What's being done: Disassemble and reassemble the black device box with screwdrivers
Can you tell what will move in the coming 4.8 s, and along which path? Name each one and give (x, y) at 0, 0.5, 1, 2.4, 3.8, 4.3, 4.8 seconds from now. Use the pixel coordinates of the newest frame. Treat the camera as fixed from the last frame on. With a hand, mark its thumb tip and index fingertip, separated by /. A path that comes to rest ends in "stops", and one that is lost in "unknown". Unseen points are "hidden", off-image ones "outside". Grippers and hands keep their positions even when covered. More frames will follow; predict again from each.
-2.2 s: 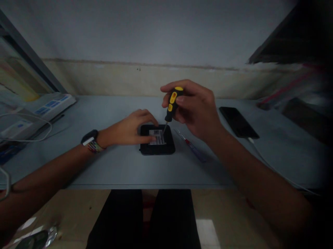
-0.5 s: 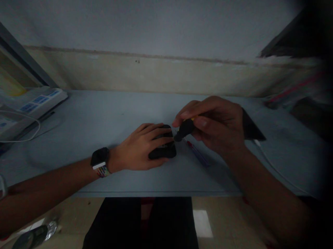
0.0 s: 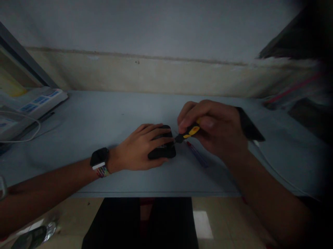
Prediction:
black and yellow screwdriver: (188, 133) (184, 135) (191, 132) (182, 129) (187, 125) (182, 125) (184, 123)
right hand: (196, 119)/(183, 123) (190, 136)/(183, 125) (199, 117)/(186, 128) (181, 131)/(182, 117) (176, 134)/(180, 111) (186, 127)/(173, 112) (177, 131)/(185, 114)

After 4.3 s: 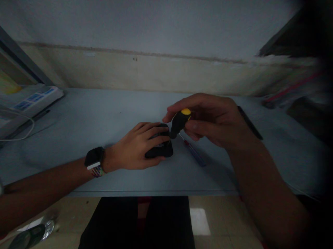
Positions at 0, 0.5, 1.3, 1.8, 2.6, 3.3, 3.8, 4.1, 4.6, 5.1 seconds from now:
black and yellow screwdriver: (179, 122) (181, 120) (184, 121) (183, 123) (183, 127) (183, 124) (181, 127) (184, 125) (181, 125) (186, 124)
right hand: (183, 126)/(170, 110) (174, 129)/(182, 111) (188, 120)/(178, 110) (189, 123)/(178, 110) (167, 123)/(154, 102) (186, 117)/(167, 115) (178, 131)/(175, 117) (186, 119)/(167, 117) (179, 124)/(172, 115) (191, 117)/(175, 111)

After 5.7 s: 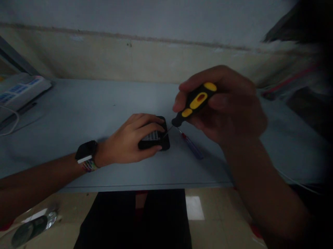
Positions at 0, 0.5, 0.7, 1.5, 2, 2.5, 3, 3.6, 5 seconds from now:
black and yellow screwdriver: (191, 106) (196, 97) (206, 89) (198, 91) (186, 98) (162, 109) (145, 115) (134, 126) (132, 119)
tiny dark screw: hidden (158, 133) hidden hidden hidden (110, 111) stops
left hand: (160, 147)/(166, 133) (160, 138)/(158, 138) (150, 123)/(147, 123) (115, 105)/(114, 105) (110, 103)/(109, 101) (141, 160)/(160, 128) (156, 155)/(162, 132) (157, 156)/(161, 136) (157, 154)/(159, 130)
right hand: (203, 97)/(188, 86) (211, 81)/(201, 70) (215, 75)/(213, 57) (209, 71)/(199, 63) (198, 80)/(185, 76) (166, 107)/(157, 92) (147, 124)/(148, 99) (130, 137)/(129, 121) (141, 106)/(135, 118)

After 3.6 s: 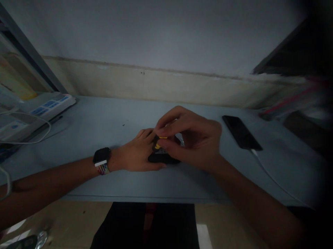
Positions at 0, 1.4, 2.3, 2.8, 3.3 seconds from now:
black and yellow screwdriver: (160, 143) (156, 137) (161, 136) (160, 138) (164, 134)
right hand: (155, 151)/(159, 140) (163, 128)/(159, 136) (161, 138)/(154, 135) (164, 136)/(151, 130) (156, 146)/(164, 129)

